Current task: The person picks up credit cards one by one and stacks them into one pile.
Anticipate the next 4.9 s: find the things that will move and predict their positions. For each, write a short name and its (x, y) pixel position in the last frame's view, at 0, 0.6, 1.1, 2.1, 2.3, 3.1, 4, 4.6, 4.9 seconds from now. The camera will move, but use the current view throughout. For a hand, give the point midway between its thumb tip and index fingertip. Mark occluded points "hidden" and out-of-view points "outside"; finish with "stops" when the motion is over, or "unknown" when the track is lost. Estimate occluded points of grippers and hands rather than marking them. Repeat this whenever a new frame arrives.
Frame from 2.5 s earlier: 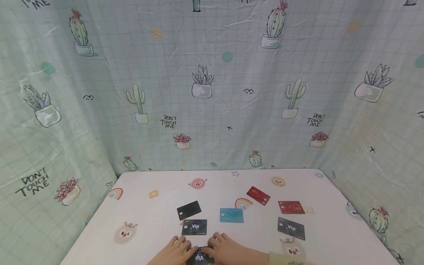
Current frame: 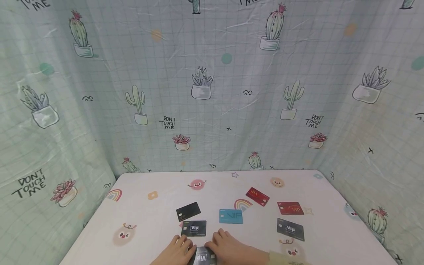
dark gray VIP card: (203, 257) (207, 255) (210, 253) (218, 244) (220, 241) (226, 228) (231, 220) (233, 218) (233, 217)
left hand: (195, 262) (198, 258) (201, 261) (207, 247) (209, 244) (216, 231) (221, 222) (224, 220) (224, 219)
right hand: (205, 263) (209, 257) (213, 255) (224, 245) (226, 242) (234, 231) (239, 222) (241, 220) (242, 219)

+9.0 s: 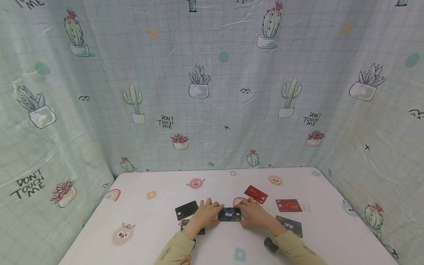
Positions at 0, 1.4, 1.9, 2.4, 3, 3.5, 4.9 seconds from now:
left hand: (220, 215) (215, 217) (210, 223) (202, 230) (194, 237) (190, 236) (189, 234)
right hand: (236, 216) (236, 217) (231, 219) (228, 224) (222, 229) (217, 233) (207, 227)

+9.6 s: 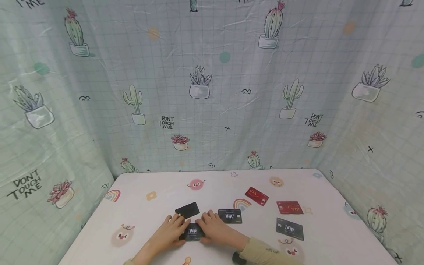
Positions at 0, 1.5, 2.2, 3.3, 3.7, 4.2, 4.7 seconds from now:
dark gray VIP card: (192, 232) (202, 234) (212, 234) (216, 233) (217, 230) (225, 226) (227, 220)
left hand: (187, 233) (196, 234) (206, 236) (209, 235) (211, 233) (219, 228) (220, 223)
right hand: (196, 232) (205, 235) (216, 237) (220, 233) (222, 230) (229, 228) (232, 221)

